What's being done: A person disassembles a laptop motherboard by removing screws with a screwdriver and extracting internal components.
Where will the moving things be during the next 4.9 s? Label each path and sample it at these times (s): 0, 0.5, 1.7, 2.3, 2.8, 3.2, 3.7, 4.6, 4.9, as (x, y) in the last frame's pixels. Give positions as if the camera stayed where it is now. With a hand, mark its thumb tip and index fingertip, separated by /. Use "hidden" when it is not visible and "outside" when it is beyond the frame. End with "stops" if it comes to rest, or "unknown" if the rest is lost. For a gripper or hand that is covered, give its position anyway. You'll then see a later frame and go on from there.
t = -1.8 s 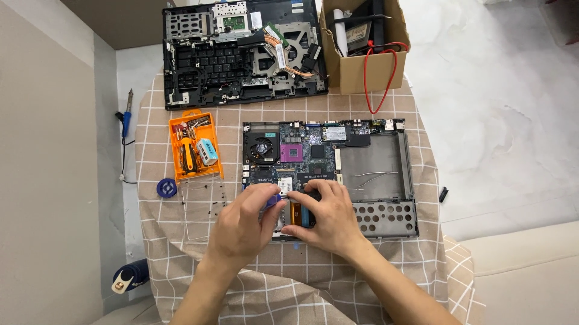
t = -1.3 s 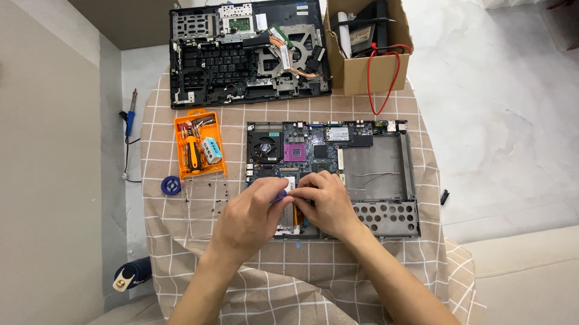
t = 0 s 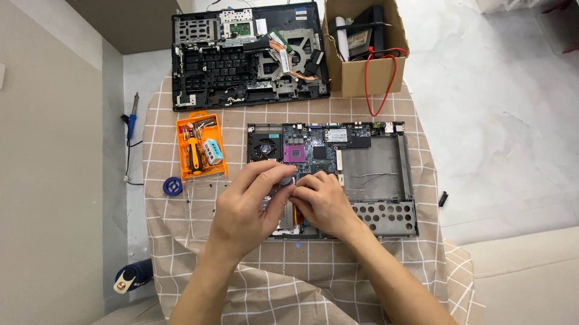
blue and grey screwdriver: (286, 183) (286, 188) (287, 190) (287, 183) (288, 183) (266, 185) (275, 220) (276, 211) (276, 210)
left hand: (289, 186)/(292, 169) (291, 190)/(305, 170) (295, 193)/(304, 170) (292, 188)/(299, 155) (292, 183)/(302, 152) (248, 189)/(228, 161) (202, 227)/(191, 198) (217, 228)/(201, 207) (217, 224)/(201, 201)
right hand: (292, 197)/(292, 198) (293, 196)/(291, 197) (292, 197)/(293, 196) (290, 196)/(293, 196) (292, 195)/(293, 195) (313, 191)/(313, 182) (384, 236)/(390, 218) (377, 206)/(380, 198) (377, 204)/(380, 196)

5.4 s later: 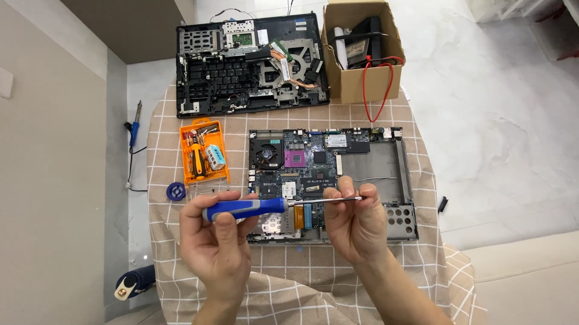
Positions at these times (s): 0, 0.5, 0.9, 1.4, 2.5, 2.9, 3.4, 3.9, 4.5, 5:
blue and grey screwdriver: (279, 206) (286, 197) (292, 203) (293, 205) (246, 215) (255, 230) (265, 228) (273, 231) (282, 231) hidden
left hand: (228, 217)/(214, 198) (238, 205)/(230, 193) (247, 225)/(244, 207) (253, 221)/(247, 210) (244, 219)/(202, 203) (259, 238)/(247, 215) (271, 232)/(251, 215) (281, 234)/(269, 222) (287, 235)/(278, 222) (291, 243)/(302, 217)
right hand: (365, 201)/(370, 190) (366, 189)/(369, 181) (384, 187)/(383, 178) (376, 188)/(379, 178) (301, 250)/(297, 217) (301, 242)/(291, 229) (301, 236)/(299, 222) (297, 238)/(302, 222) (296, 233)/(287, 223) (294, 230)/(290, 221)

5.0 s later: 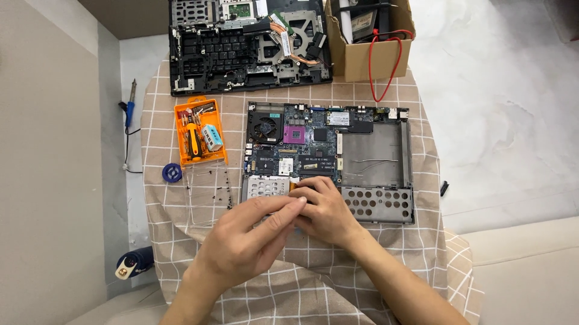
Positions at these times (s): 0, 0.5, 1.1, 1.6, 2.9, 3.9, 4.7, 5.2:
blue and grey screwdriver: hidden hidden hidden hidden (280, 215) (158, 203) (131, 213) (137, 238)
small black screw: hidden hidden hidden hidden hidden hidden (220, 203) (244, 251)
left hand: (289, 229)/(302, 202) (293, 228)/(297, 201) (292, 223)/(299, 209) (289, 222)/(301, 200) (289, 222)/(288, 195) (140, 195)/(124, 177) (70, 219)/(39, 201) (36, 236)/(36, 202)
right hand: (293, 214)/(289, 204) (290, 216)/(285, 207) (291, 220)/(289, 209) (293, 216)/(286, 202) (290, 216)/(287, 209) (210, 175)/(209, 171) (244, 179)/(243, 174) (258, 214)/(257, 204)

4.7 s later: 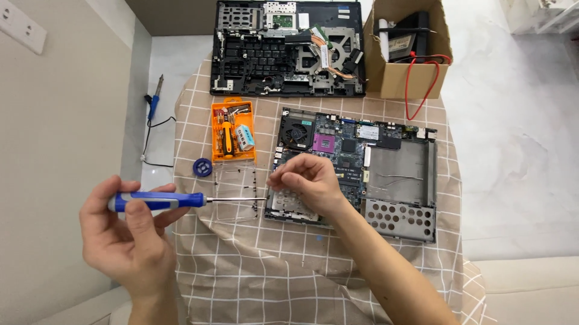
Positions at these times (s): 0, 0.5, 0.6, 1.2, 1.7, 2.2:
blue and grey screwdriver: (188, 200) (197, 222) (201, 222) (167, 216) (223, 214) (242, 211)
small black screw: (268, 199) (292, 245) (297, 247) (246, 208) (300, 226) (326, 217)
left hand: (138, 198)/(111, 178) (119, 208)/(115, 178) (124, 207)/(120, 174) (107, 218)/(88, 200) (161, 208)/(153, 182) (176, 211)/(162, 186)
right hand: (285, 179)/(284, 175) (314, 210)/(312, 201) (314, 221)/(315, 210) (247, 186)/(227, 170) (299, 236)/(299, 224) (325, 230)/(331, 217)

